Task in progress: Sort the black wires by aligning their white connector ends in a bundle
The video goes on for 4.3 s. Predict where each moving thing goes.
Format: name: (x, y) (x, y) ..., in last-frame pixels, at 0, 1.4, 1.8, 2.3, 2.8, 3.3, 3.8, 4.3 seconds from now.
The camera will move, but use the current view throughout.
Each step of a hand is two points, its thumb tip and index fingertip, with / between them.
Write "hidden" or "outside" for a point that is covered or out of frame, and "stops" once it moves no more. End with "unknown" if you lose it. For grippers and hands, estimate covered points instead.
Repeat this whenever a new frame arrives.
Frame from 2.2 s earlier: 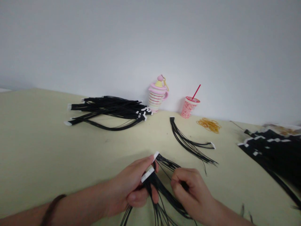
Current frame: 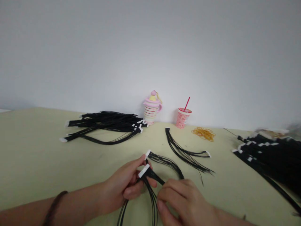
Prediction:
black wire harness with white connectors: (149, 174) (154, 174) (153, 173) (153, 173) (153, 172) (153, 172) (149, 179) (148, 182)
left hand: (147, 155)/(152, 169) (154, 166)/(155, 176) (155, 164)/(155, 175) (155, 164)/(154, 172) (156, 163)/(154, 172) (154, 163)/(153, 174) (150, 162)/(156, 172) (152, 162)/(153, 183)
right hand: (162, 203)/(161, 211) (160, 198)/(167, 201) (165, 195)/(168, 201) (164, 198)/(171, 203) (171, 200)/(170, 206) (212, 138)/(210, 140) (197, 138)/(194, 141) (163, 177)/(166, 188)

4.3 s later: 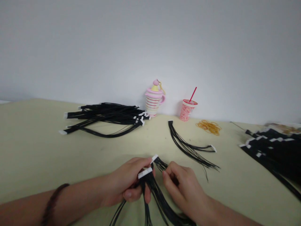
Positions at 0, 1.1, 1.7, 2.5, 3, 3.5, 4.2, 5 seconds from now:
black wire harness with white connectors: (150, 178) (150, 179) (149, 182) (150, 186) (151, 186) (151, 188) stops
left hand: (154, 157)/(155, 180) (152, 157)/(158, 177) (155, 159)/(158, 181) (159, 162)/(160, 182) (158, 163)/(158, 183) (161, 167)/(161, 185) (160, 165)/(159, 186) (160, 166)/(158, 185)
right hand: (166, 174)/(169, 184) (163, 175)/(162, 183) (162, 178)/(162, 186) (163, 179)/(169, 189) (163, 180)/(170, 190) (162, 179)/(164, 188) (161, 179)/(165, 188) (162, 180)/(165, 190)

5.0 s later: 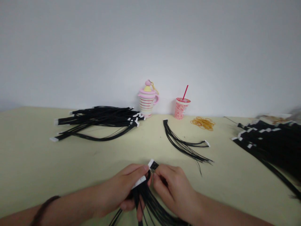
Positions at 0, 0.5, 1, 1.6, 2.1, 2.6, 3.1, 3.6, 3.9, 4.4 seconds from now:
black wire harness with white connectors: (143, 188) (144, 192) (144, 193) (143, 190) (143, 194) (143, 192) (143, 189) (142, 188) (142, 189) (144, 198)
left hand: (153, 165)/(152, 183) (156, 169)/(151, 186) (156, 169)/(152, 185) (155, 167)/(153, 185) (158, 171)/(154, 187) (154, 168)/(150, 186) (153, 166)/(150, 185) (154, 167)/(150, 185) (156, 167)/(149, 187) (159, 176)/(151, 194)
right hand: (156, 178)/(158, 188) (154, 178)/(156, 188) (154, 178)/(157, 189) (155, 179)/(155, 187) (153, 179)/(154, 186) (155, 178)/(153, 186) (157, 178)/(154, 186) (158, 180)/(158, 188) (159, 181)/(156, 191) (161, 179)/(166, 190)

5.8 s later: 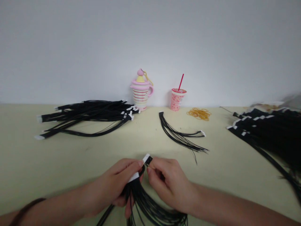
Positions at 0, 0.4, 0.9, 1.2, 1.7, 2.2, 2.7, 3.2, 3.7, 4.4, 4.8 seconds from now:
black wire harness with white connectors: (136, 185) (137, 170) (139, 168) (140, 162) (140, 162) (138, 166) (134, 177) (135, 181) (134, 183) (134, 187) (134, 191)
left hand: (146, 161)/(144, 174) (140, 150)/(142, 166) (141, 152)/(139, 167) (140, 150)/(144, 158) (139, 151)/(143, 160) (141, 154)/(145, 160) (140, 150)/(144, 173) (143, 156)/(141, 182) (145, 157)/(142, 184) (146, 160)/(143, 185) (147, 162)/(144, 187)
right hand: (150, 173)/(154, 182) (162, 158)/(159, 152) (150, 185)/(155, 199) (149, 185)/(159, 199) (153, 181)/(151, 182) (203, 108)/(202, 107) (176, 131)/(175, 135) (154, 175)/(158, 185) (153, 174)/(157, 185) (154, 178)/(159, 188) (154, 173)/(157, 186)

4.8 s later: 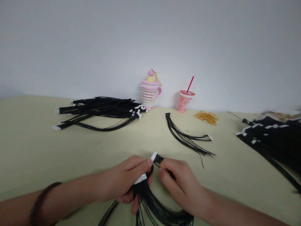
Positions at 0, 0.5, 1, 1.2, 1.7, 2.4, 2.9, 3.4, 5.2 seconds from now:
black wire harness with white connectors: (144, 186) (144, 187) (144, 190) (143, 186) (143, 176) (149, 162) (150, 161) (149, 160) (146, 175)
left hand: (157, 159)/(152, 183) (159, 163)/(152, 184) (161, 164)/(154, 186) (157, 161)/(151, 186) (152, 153)/(150, 177) (150, 149)/(148, 165) (150, 151)/(145, 161) (150, 149)/(146, 158) (147, 168)/(154, 159)
right hand: (163, 171)/(165, 183) (161, 171)/(165, 183) (161, 172)/(162, 185) (162, 170)/(163, 183) (165, 162)/(162, 161) (158, 181)/(150, 184) (161, 179)/(155, 182) (164, 178)/(165, 193) (184, 136)/(181, 133)

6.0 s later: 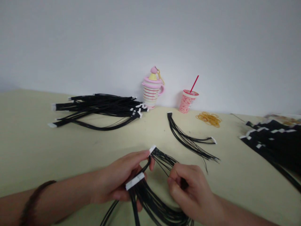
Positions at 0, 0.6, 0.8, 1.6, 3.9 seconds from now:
black wire harness with white connectors: (142, 186) (141, 189) (142, 189) (139, 195) (153, 179)
left hand: (150, 150)/(152, 170) (152, 153)/(154, 172) (153, 153)/(154, 173) (155, 158)/(153, 182) (156, 158)/(152, 167)
right hand: (174, 185)/(179, 193) (165, 178)/(163, 185) (166, 178)/(168, 188) (164, 178)/(165, 188) (218, 181)/(207, 182)

